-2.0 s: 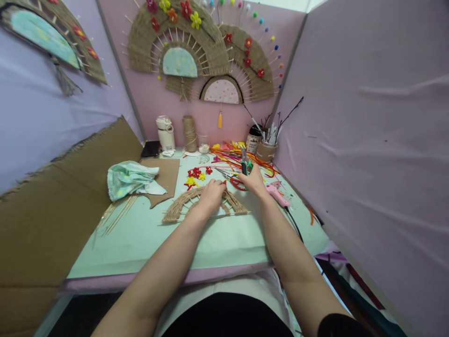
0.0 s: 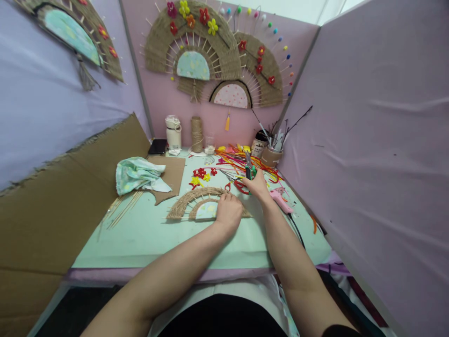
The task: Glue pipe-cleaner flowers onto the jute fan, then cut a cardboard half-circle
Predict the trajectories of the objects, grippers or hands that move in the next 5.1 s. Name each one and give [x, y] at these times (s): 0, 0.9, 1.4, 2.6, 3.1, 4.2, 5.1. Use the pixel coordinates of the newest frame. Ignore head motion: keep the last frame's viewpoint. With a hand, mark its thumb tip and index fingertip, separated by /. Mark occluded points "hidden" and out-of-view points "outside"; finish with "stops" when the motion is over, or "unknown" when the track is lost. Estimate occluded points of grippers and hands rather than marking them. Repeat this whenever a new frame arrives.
green-handled pliers: [250, 168] [250, 168] [250, 168] [240, 169] [245, 174] stops
left hand: [237, 202]/[237, 203] [222, 190]/[224, 192] [227, 192]/[227, 195] [214, 189]/[217, 188] [215, 192]/[215, 194] [210, 188]/[209, 190] [200, 177]/[202, 179]
right hand: [243, 178]/[250, 170] [243, 178]/[251, 169] [243, 177]/[252, 168] [236, 176]/[245, 168] [234, 195]/[235, 196] [233, 195]/[230, 194] [263, 187]/[259, 187]

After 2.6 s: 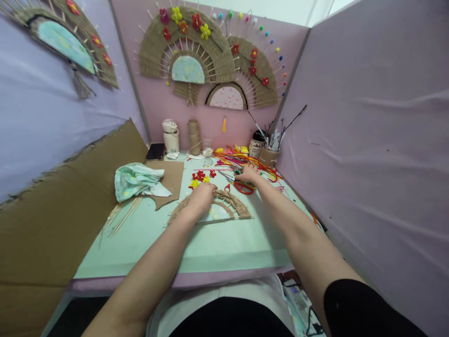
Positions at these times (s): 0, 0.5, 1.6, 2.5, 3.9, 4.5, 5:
pink hot glue gun: [279, 199] [279, 199] [279, 199] hidden [299, 188] [302, 187] [310, 186]
left hand: [214, 192]/[217, 190] [215, 194]/[215, 196] [209, 191]/[209, 193] [199, 180]/[201, 181] [228, 197]/[229, 197] [234, 193]/[235, 196] [281, 182]/[281, 184]
right hand: [235, 177]/[244, 169] [234, 196]/[235, 197] [233, 196]/[230, 195] [262, 187]/[258, 187] [296, 193]/[293, 196] [302, 188]/[294, 195] [310, 189]/[297, 194]

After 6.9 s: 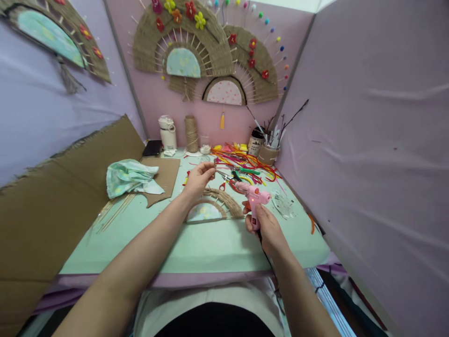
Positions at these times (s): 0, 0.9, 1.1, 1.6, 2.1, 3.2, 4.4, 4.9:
pink hot glue gun: [255, 198] [244, 195] [244, 195] [242, 199] [241, 200] [275, 202] [295, 189] [287, 196]
small brown twig: [215, 166] [221, 183] [221, 182] [218, 182] [217, 183] hidden hidden hidden
left hand: [216, 169]/[215, 167] [221, 185]/[220, 184] [221, 185]/[220, 184] [217, 179]/[214, 178] [217, 180]/[214, 179] [227, 190]/[225, 191] [218, 180]/[222, 182] [211, 196]/[215, 195]
right hand: [256, 202]/[244, 207] [248, 200]/[237, 212] [248, 201]/[236, 209] [245, 204]/[233, 211] [244, 206]/[233, 213] [279, 207]/[265, 211] [293, 193]/[290, 199] [256, 193]/[257, 186]

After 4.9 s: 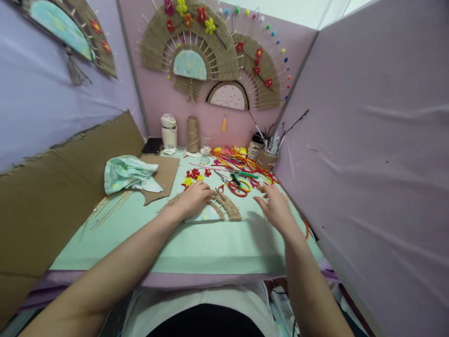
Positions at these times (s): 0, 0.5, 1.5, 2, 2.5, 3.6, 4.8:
pink hot glue gun: [285, 202] [277, 209] [277, 209] [277, 209] [277, 209] [276, 205] [268, 195]
glue-stained pale scrap: [277, 212] [277, 212] [277, 212] [277, 212] [277, 212] hidden [250, 191]
left hand: [211, 197]/[214, 196] [218, 205]/[218, 203] [218, 207]/[217, 204] [218, 207]/[218, 203] [217, 205]/[218, 203] [200, 191]/[200, 194] [206, 182]/[202, 187]
right hand: [255, 197]/[256, 190] [225, 198]/[223, 199] [227, 200]/[223, 202] [232, 194]/[227, 194] [224, 197]/[220, 197] [279, 207]/[286, 203] [267, 202]/[256, 203]

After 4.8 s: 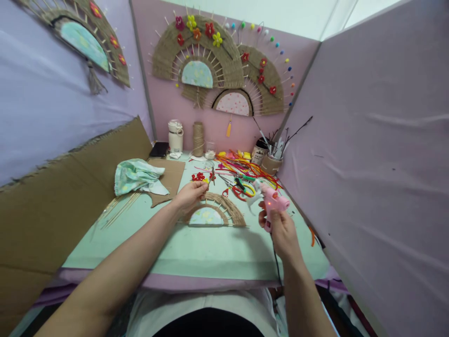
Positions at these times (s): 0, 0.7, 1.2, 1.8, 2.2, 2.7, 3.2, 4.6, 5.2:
pink hot glue gun: [273, 199] [267, 196] [305, 203] [357, 213] [294, 203] hidden hidden [248, 204] [248, 206]
small brown twig: [210, 177] [239, 179] [262, 181] [297, 188] [251, 186] [227, 188] stops
glue-stained pale scrap: [255, 195] [254, 191] [289, 218] stops
left hand: [211, 185]/[208, 190] [248, 192]/[249, 192] [262, 185]/[262, 184] [289, 193]/[288, 193] [248, 195]/[248, 197] [223, 198]/[223, 198] stops

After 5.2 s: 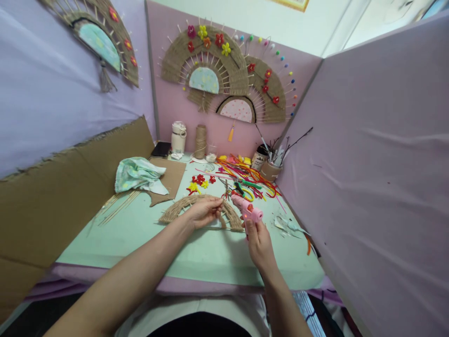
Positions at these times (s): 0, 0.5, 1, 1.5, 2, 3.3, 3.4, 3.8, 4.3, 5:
pink hot glue gun: [248, 211] [249, 209] [248, 211] [258, 213] [272, 212] [290, 213] [290, 213] [294, 214] [308, 212] [283, 215]
small brown twig: [227, 191] [227, 190] [227, 191] [209, 185] [206, 194] stops
left hand: [224, 201]/[222, 202] [225, 202]/[223, 203] [226, 202]/[223, 204] [209, 185]/[208, 189] [202, 194]/[202, 196] [205, 197]/[203, 199] [205, 196]/[203, 199] [205, 196]/[204, 198] [205, 195]/[206, 194] [204, 195]/[205, 194]
right hand: [249, 217]/[241, 211] [250, 217]/[242, 211] [249, 218]/[242, 215] [258, 220]/[250, 216] [271, 218]/[263, 214] [288, 219]/[278, 222] [289, 219]/[279, 222] [292, 219]/[282, 223] [305, 216]/[297, 222] [282, 216]/[288, 213]

